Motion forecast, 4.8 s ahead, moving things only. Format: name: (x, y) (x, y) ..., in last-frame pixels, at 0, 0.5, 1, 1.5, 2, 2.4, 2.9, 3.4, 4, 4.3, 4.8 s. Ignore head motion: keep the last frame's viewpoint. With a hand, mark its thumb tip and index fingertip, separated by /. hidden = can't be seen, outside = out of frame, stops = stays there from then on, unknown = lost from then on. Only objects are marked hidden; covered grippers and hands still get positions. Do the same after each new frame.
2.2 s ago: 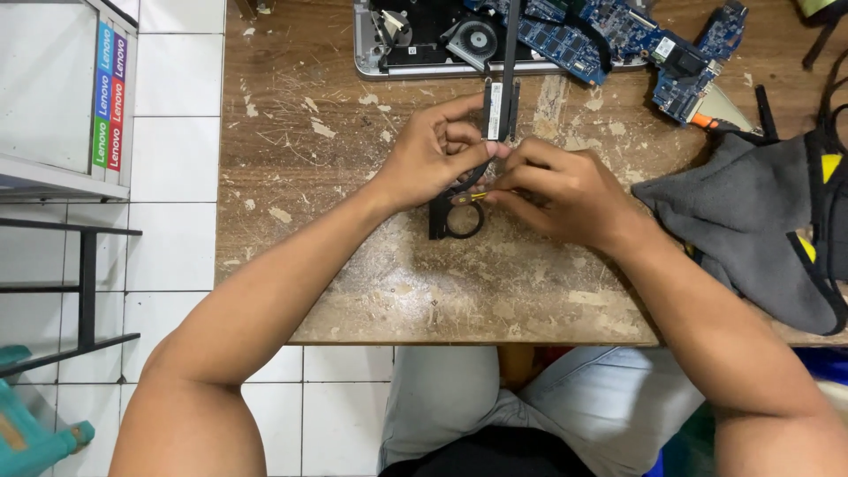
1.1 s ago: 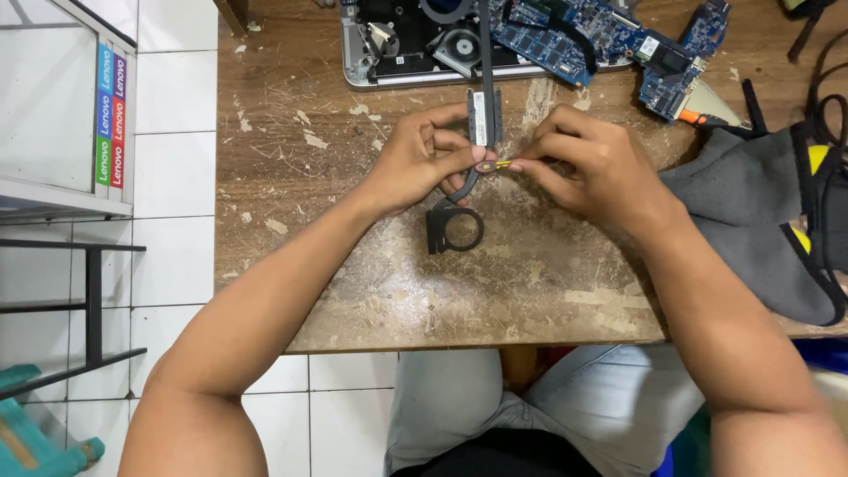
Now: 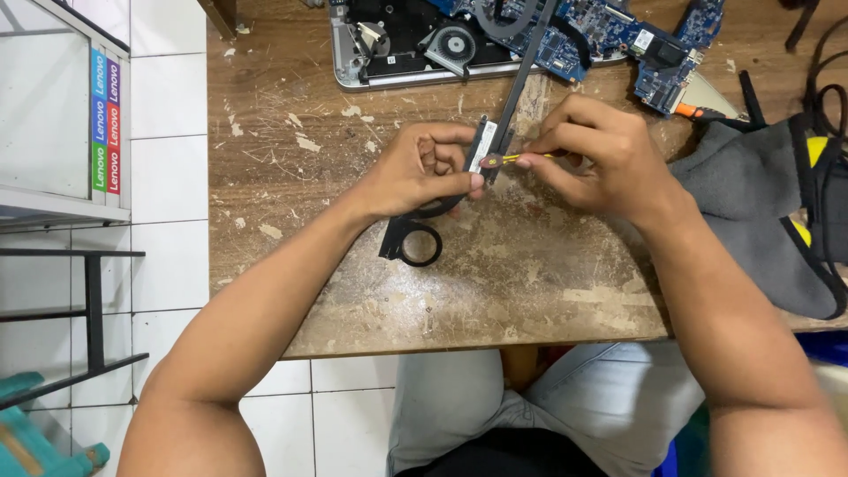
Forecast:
copper and black laptop heatsink: (490, 146) (488, 157) (489, 172) (482, 181) (467, 190) (442, 201) (430, 192) (431, 191) (435, 225) (442, 240) (440, 252)
small yellow-handled brush: (517, 159) (513, 160) (503, 168) (532, 136) (611, 97) (615, 103) (562, 140) (554, 149) (544, 149) (542, 145) (533, 146)
left hand: (482, 185)/(494, 152) (480, 196)/(494, 157) (484, 201)/(500, 177) (486, 203)/(445, 196) (473, 213)/(437, 199) (468, 218)/(437, 214) (430, 210)/(442, 198) (432, 210)/(444, 187) (449, 228)/(478, 186) (466, 241)/(483, 197) (482, 223)/(492, 179)
right hand: (520, 160)/(535, 153) (520, 153)/(532, 157) (506, 171)/(524, 162) (532, 136)/(554, 133) (571, 85)/(615, 28) (578, 103)/(587, 98) (556, 147)/(558, 138) (558, 162)/(548, 131) (550, 156)/(533, 126) (541, 150)/(531, 130) (528, 149)/(523, 133)

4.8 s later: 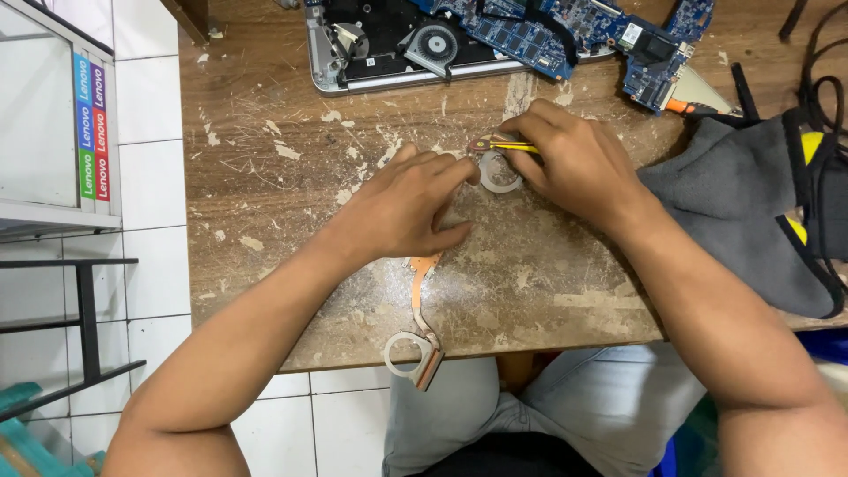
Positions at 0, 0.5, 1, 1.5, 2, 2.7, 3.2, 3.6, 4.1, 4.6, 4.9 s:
copper and black laptop heatsink: (425, 258) (426, 278) (422, 278) (419, 278) (421, 278) (430, 280) (441, 289) (448, 298) stops
small yellow-handled brush: (518, 147) (506, 163) (512, 133) (492, 163) (485, 161) (483, 163) (486, 168) (487, 175) (482, 172) (484, 174) (479, 166)
left hand: (467, 227)/(477, 182) (469, 217)/(479, 189) (464, 210)/(460, 194) (460, 206)/(453, 165) (465, 206)/(472, 124) (463, 204)/(467, 120) (465, 211)/(473, 127) (470, 216)/(482, 138) stops
right hand: (513, 150)/(508, 133) (497, 170)/(488, 154) (522, 128)/(518, 131) (503, 164)/(498, 164) (498, 165)/(500, 164) (493, 164)/(497, 161) (493, 170)/(494, 170) (495, 176)/(496, 175) (497, 171)/(510, 172) (494, 174)/(501, 172) (490, 167)/(492, 168)

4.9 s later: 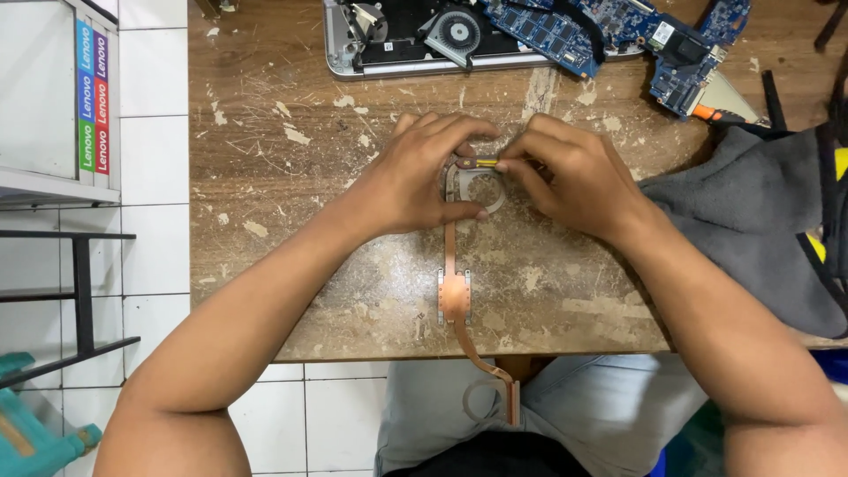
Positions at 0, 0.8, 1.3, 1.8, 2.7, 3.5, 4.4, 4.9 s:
small yellow-handled brush: (494, 163) (501, 164) (512, 162) (529, 161) (538, 165) (532, 171) (532, 163) (526, 165)
left hand: (483, 216)/(499, 129) (484, 218)/(501, 132) (482, 217)/(497, 137) (482, 218)/(498, 138) (478, 222)/(496, 144) (473, 223)/(492, 158) stops
right hand: (506, 165)/(507, 166) (510, 165)/(506, 163) (520, 163)/(521, 163) (531, 162)/(536, 163) (546, 165)/(549, 165) (537, 176)/(531, 172) (537, 170)/(534, 162) (532, 172)/(525, 161)

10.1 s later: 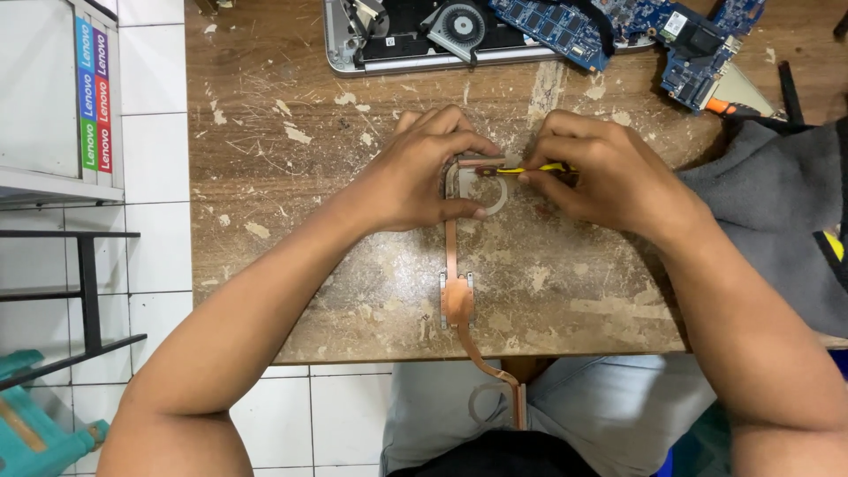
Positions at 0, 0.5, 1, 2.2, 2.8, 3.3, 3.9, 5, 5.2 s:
small yellow-handled brush: (522, 170) (515, 162) (520, 162) (509, 156) (498, 164) (494, 160) (495, 171) (500, 157) (497, 164)
right hand: (527, 181)/(529, 172) (531, 155)/(547, 158) (527, 169)/(532, 159) (524, 155)/(534, 165) (509, 168)/(507, 169) (511, 156)/(516, 166) (506, 173)/(509, 176) (510, 158)/(516, 164) (511, 167)/(511, 170)

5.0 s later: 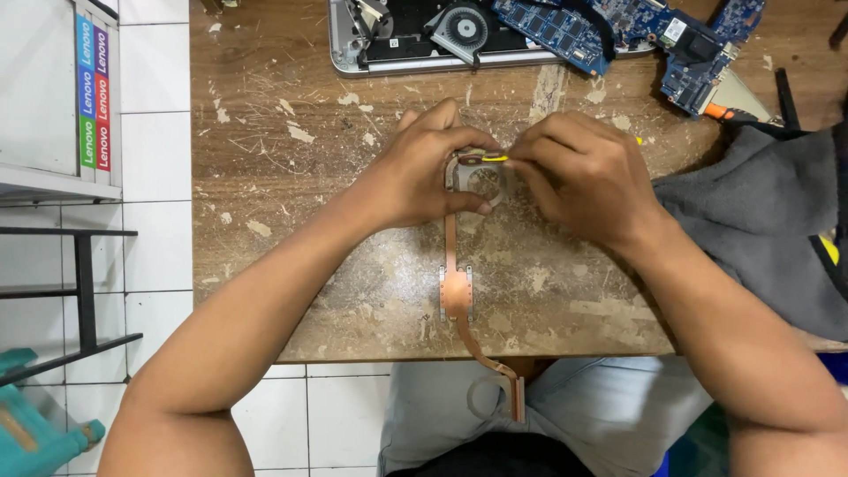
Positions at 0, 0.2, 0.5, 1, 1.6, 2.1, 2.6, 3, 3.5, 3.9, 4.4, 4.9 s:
small yellow-handled brush: (501, 158) (498, 165) (501, 162) (508, 157) (507, 159) (515, 152) (519, 161) (515, 159) (514, 156) (512, 156) (521, 154) (520, 155)
right hand: (511, 159)/(517, 165) (512, 167)/(512, 170) (511, 161)/(515, 168) (523, 158)/(526, 167) (517, 157)/(523, 162) (526, 146)/(534, 154) (528, 166)/(530, 163) (525, 159)/(526, 161) (523, 155)/(531, 159) (527, 151)/(528, 160) (531, 155)/(537, 155) (526, 154)/(530, 158)

